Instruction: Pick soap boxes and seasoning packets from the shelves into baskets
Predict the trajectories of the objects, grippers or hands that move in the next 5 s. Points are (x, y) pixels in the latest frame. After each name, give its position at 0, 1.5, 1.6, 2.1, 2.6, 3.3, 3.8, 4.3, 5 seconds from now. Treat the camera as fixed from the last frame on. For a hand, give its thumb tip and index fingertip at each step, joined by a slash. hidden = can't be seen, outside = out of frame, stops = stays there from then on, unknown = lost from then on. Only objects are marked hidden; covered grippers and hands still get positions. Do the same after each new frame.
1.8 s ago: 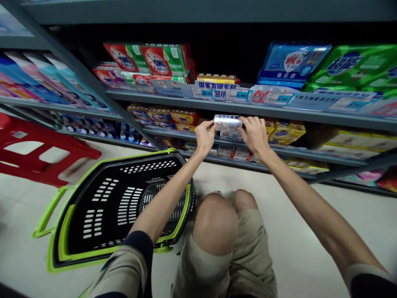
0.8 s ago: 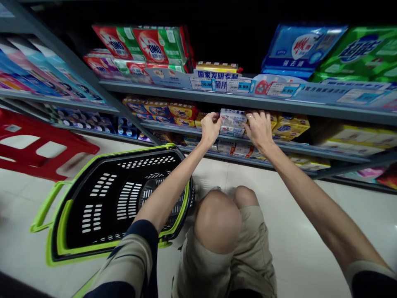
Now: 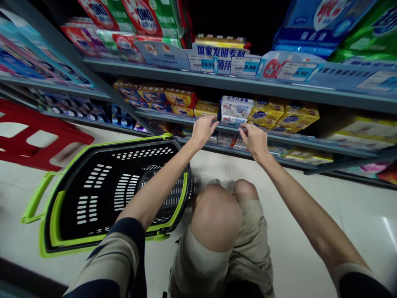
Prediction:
white and blue soap pack: hidden hidden hidden hidden hidden (183, 189) (183, 189) (193, 194) (232, 214)
left hand: (217, 122)/(218, 119) (224, 122)/(223, 123) (225, 121)/(223, 122) (224, 119)/(222, 122) (224, 119)/(222, 122) (169, 180)/(162, 186) (187, 180)/(182, 185) unknown

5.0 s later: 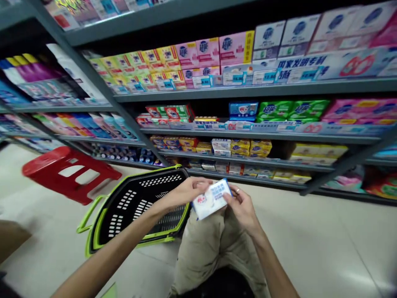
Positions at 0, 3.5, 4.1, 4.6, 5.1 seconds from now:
white and blue soap pack: (212, 199) (226, 194) (217, 144) (221, 143) (221, 143)
right hand: (224, 194)/(224, 183) (231, 198)/(234, 194) (220, 147)/(224, 139) (224, 147)/(237, 144) (224, 146)/(235, 142)

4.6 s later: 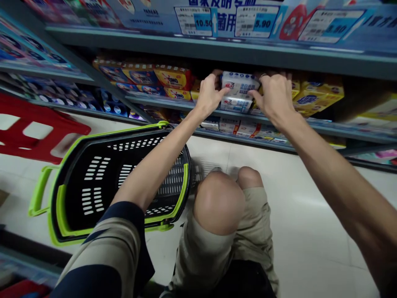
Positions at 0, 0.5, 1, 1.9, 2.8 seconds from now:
left hand: (230, 87)/(225, 72) (230, 89)/(224, 73) (226, 104)/(222, 108) (227, 103)/(221, 106) (279, 95)/(281, 85)
right hand: (249, 92)/(266, 88) (250, 90)/(265, 84) (246, 111)/(248, 111) (245, 108)/(245, 108) (259, 196)/(256, 189)

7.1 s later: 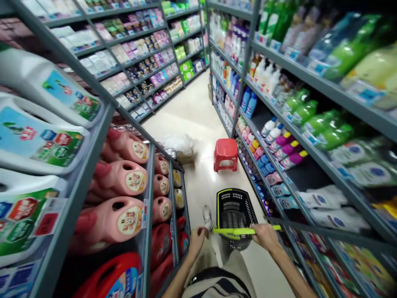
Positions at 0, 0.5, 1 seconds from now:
black shopping basket with green handles: (235, 218) (215, 156) (194, 90)

